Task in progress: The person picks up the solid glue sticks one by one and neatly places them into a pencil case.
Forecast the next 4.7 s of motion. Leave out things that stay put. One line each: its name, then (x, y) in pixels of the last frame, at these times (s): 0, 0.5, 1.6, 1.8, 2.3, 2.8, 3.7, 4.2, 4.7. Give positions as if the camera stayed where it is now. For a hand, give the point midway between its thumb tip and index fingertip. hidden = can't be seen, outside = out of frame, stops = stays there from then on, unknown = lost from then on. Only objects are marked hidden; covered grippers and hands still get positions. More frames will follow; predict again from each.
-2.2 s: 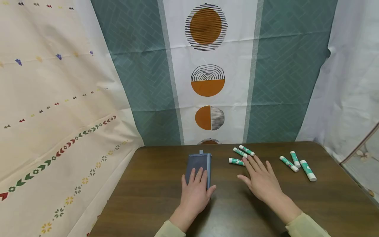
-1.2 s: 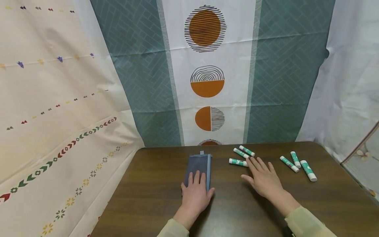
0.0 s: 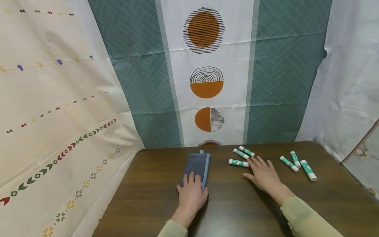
green and white glue stick: (239, 163) (239, 163) (239, 161) (239, 162) (238, 162) (237, 163) (223, 167) (214, 170) (209, 173)
right hand: (244, 167) (245, 168) (245, 168) (245, 168) (246, 168) (245, 169) (231, 172) (222, 174) (217, 176)

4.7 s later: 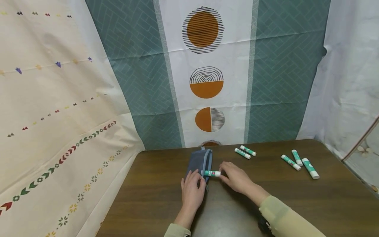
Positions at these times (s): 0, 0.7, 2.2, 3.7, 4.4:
green and white glue stick: (211, 173) (205, 176) (199, 177) stops
right hand: (218, 176) (212, 178) (205, 177) (217, 166) (233, 157)

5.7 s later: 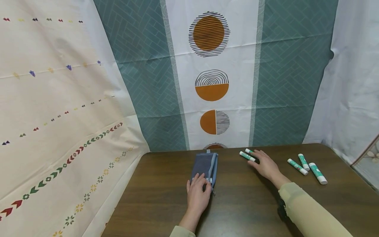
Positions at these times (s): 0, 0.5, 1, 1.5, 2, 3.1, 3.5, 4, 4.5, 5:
green and white glue stick: (248, 157) (248, 157) (247, 157) (247, 156) (246, 156) (227, 165) (219, 170) (212, 175) (209, 176) (208, 176)
right hand: (249, 158) (251, 161) (252, 162) (252, 160) (251, 160) (232, 166) (224, 171) (216, 176) stops

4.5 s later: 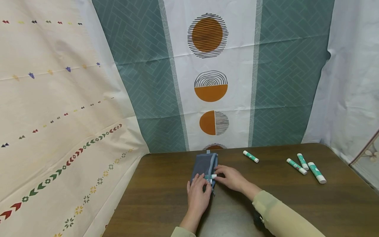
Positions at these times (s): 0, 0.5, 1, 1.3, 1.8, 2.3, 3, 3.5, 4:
right hand: (213, 177) (213, 178) (214, 178) (212, 178) (211, 178) (211, 177) (225, 165) (239, 159) (248, 157)

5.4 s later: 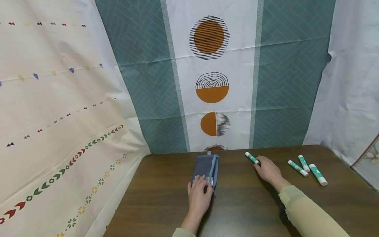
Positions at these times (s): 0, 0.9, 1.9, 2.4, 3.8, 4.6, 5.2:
green and white glue stick: (252, 158) (251, 158) (249, 158) (243, 162) (220, 171) (212, 174) (208, 174)
right hand: (255, 162) (256, 165) (254, 163) (248, 166) (224, 174) (216, 176) (214, 175)

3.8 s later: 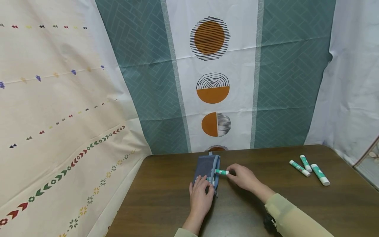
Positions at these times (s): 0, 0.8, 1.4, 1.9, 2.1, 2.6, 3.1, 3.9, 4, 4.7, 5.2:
green and white glue stick: (221, 172) (213, 174) (209, 175) (209, 175) (208, 174) stops
right hand: (225, 175) (218, 176) (215, 175) (216, 175) (215, 175) (214, 176) (214, 176) (230, 166) (232, 165) (257, 166) (274, 164)

